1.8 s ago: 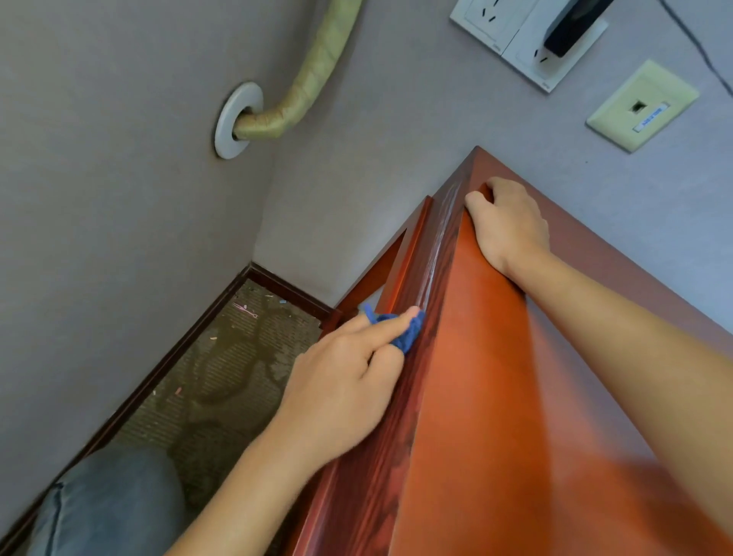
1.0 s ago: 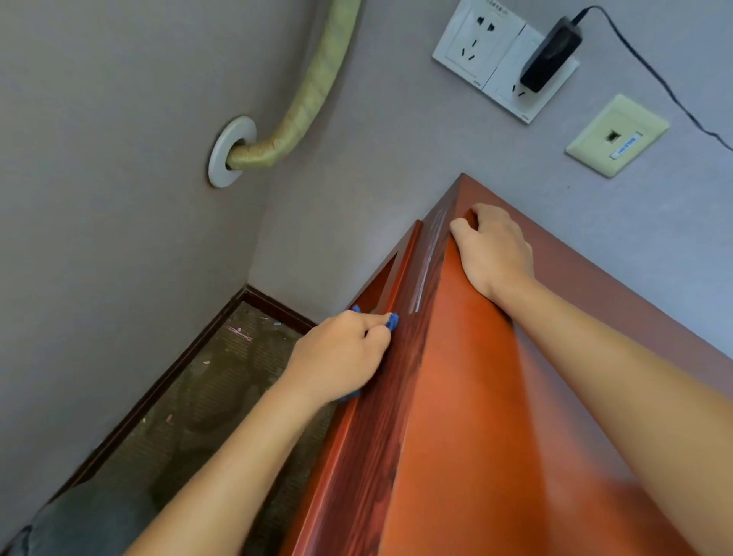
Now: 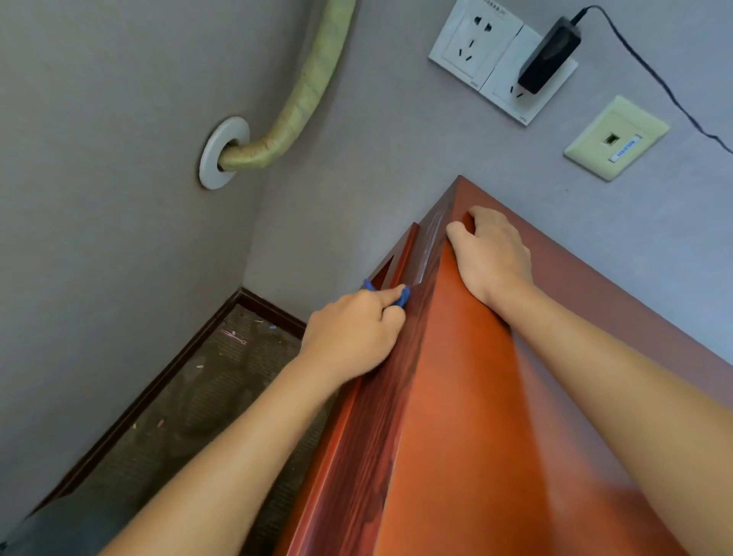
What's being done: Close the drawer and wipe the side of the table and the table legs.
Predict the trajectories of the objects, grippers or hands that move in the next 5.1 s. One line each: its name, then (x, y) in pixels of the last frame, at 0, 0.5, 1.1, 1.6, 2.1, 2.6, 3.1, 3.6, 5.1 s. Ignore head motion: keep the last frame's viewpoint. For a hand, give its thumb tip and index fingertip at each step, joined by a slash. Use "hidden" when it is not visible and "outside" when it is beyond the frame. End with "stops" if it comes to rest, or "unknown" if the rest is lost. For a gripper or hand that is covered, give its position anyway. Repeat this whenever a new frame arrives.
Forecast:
blue cloth: (395, 296) (402, 284) (408, 263) (412, 247) (452, 201) (444, 225) (421, 224) outside outside
left hand: (396, 300)/(413, 281) (400, 286)/(418, 271) (407, 268)/(421, 253) (411, 248)/(422, 236) (437, 200)/(458, 191) (438, 238)/(461, 208) (419, 228)/(427, 241) outside outside
right hand: (455, 223)/(465, 217) (455, 222)/(464, 217) (455, 221)/(466, 214) (460, 221)/(470, 206) (458, 220)/(462, 209) (457, 219)/(461, 211) (461, 219)/(468, 210) (478, 244)/(467, 255) outside

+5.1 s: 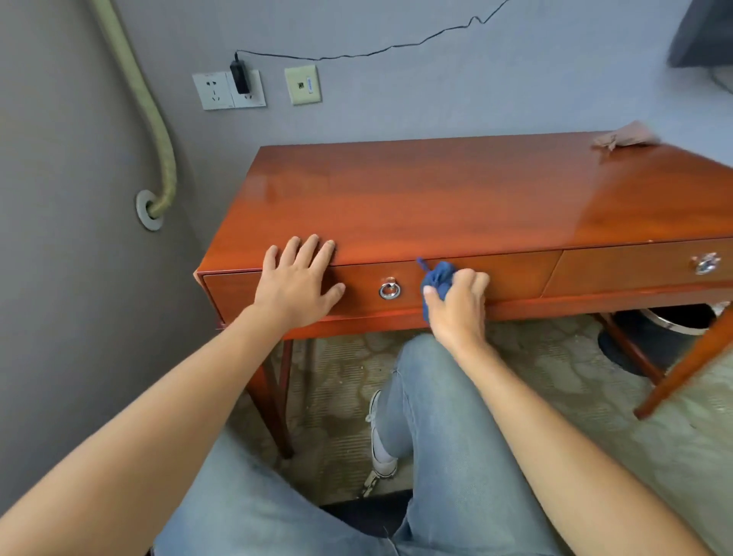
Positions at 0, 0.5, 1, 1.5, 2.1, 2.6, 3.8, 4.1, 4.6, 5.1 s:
blue cloth: (439, 287) (532, 294) (409, 314) (351, 325) (322, 272) (436, 211) outside outside outside (698, 122)
left hand: (343, 281)/(329, 239) (344, 309)/(319, 252) (352, 352)/(351, 323) (287, 368)/(285, 335) (298, 273)/(290, 251) (393, 241)/(383, 218) (708, 135)/(668, 114) outside/(723, 108) outside (686, 118)/(662, 133)
right hand: (426, 292)/(449, 286) (531, 290)/(554, 291) (424, 329)/(423, 314) (355, 341)/(359, 329) (341, 285)/(334, 271) (438, 210)/(443, 203) outside outside outside (729, 110)/(715, 118)

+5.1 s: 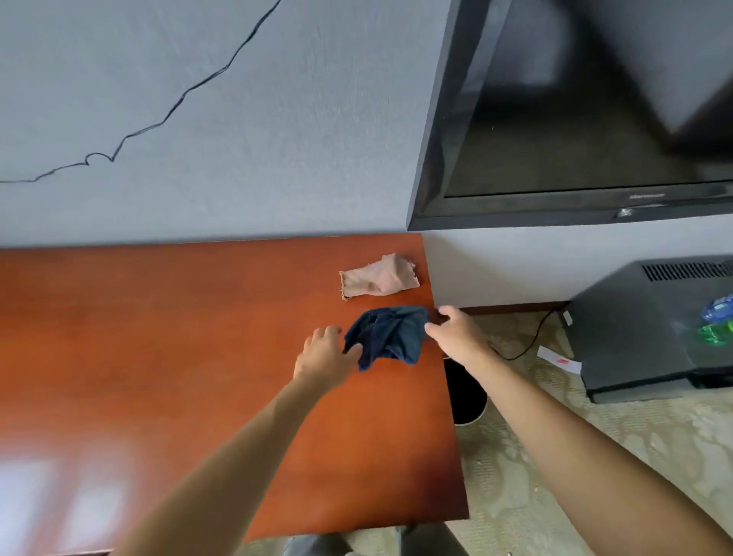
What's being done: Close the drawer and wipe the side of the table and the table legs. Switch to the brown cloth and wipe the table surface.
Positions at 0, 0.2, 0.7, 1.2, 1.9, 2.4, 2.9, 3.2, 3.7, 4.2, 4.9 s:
blue cloth: (388, 335) (387, 331) (388, 325) (340, 247) (340, 248) (342, 257) stops
pinkish-brown cloth: (379, 277) (379, 277) (390, 274) (342, 289) (405, 266) (409, 284) (409, 299) (390, 356) (399, 385) (408, 382) (387, 386)
left hand: (356, 344)/(345, 342) (374, 360)/(377, 331) (379, 291)/(385, 268) (336, 299)/(337, 289) (359, 258)/(350, 237) (337, 306)/(333, 284) (334, 356)/(325, 329) stops
right hand: (425, 326)/(433, 310) (416, 347)/(410, 313) (399, 336)/(411, 314) (373, 267)/(375, 247) (390, 264)/(399, 246) (385, 282)/(407, 263) (392, 291)/(409, 273) (377, 354)/(371, 335) (375, 382)/(376, 377) (382, 372)/(385, 370) (424, 386)/(407, 375)

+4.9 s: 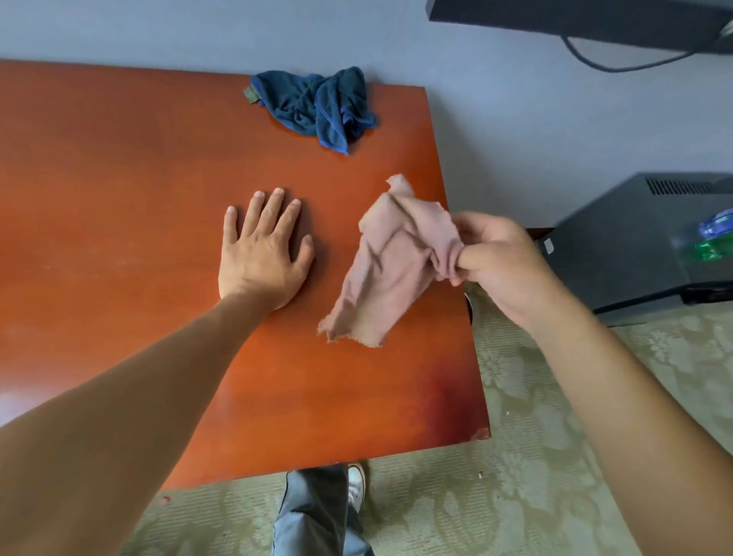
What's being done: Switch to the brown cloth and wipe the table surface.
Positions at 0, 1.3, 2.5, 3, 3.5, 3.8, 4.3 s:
pinkish-brown cloth: (392, 261) (403, 403) (363, 323) (347, 251) (373, 216) (184, 189) (148, 124)
left hand: (304, 235)/(290, 199) (306, 236)/(291, 200) (142, 347)/(138, 291) (147, 295)/(147, 245) (138, 299)/(147, 247) (140, 304)/(147, 253) (142, 307)/(151, 253)
right hand: (447, 260)/(423, 243) (411, 349)/(417, 380) (361, 291)/(377, 307) (341, 220)/(360, 235) (345, 203)/(367, 212) (162, 167)/(187, 170) (120, 100)/(152, 102)

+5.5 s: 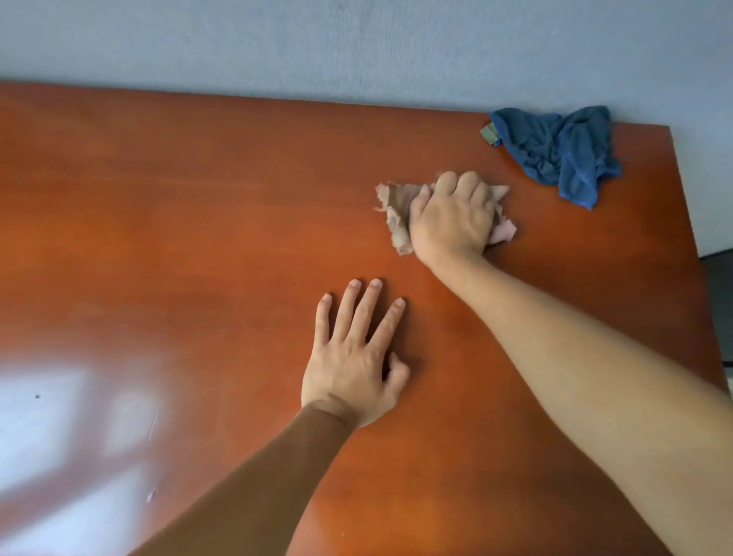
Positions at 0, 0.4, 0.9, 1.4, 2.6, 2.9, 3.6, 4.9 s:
pinkish-brown cloth: (441, 214) (386, 365) (322, 421) (325, 318) (200, 474) (319, 436) (370, 336) (385, 189)
left hand: (392, 358)/(394, 303) (317, 404)/(323, 381) (364, 400)/(320, 361) (360, 295)/(311, 267) (226, 430)/(158, 417) (355, 420)/(300, 390) (415, 369)/(385, 297) (411, 219)/(396, 159)
right hand: (429, 198)/(448, 204) (352, 352)/(356, 360) (459, 352)/(490, 324) (459, 352)/(490, 322) (450, 358)/(484, 325) (451, 356)/(483, 326) (396, 291)/(412, 245) (400, 293)/(414, 251)

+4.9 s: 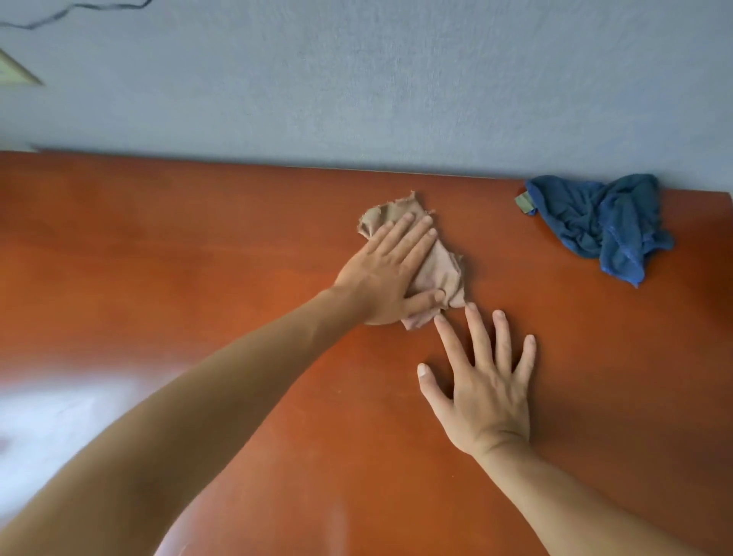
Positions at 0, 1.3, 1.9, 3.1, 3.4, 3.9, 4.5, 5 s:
pinkish-brown cloth: (415, 260) (288, 504) outside (148, 338) (172, 275) (191, 208) (9, 281) (43, 327)
left hand: (440, 292)/(427, 229) (329, 535)/(287, 464) outside/(189, 533) (179, 357)/(152, 309) (208, 285)/(172, 252) (224, 215)/(191, 185) (50, 264)/(4, 265) (82, 321)/(48, 295)
right hand: (426, 369)/(443, 323) (420, 367)/(442, 320) (241, 391)/(292, 343) (243, 394)/(294, 344) (248, 394)/(297, 347) (249, 395)/(299, 348) (248, 395)/(296, 348) (152, 264)/(173, 224)

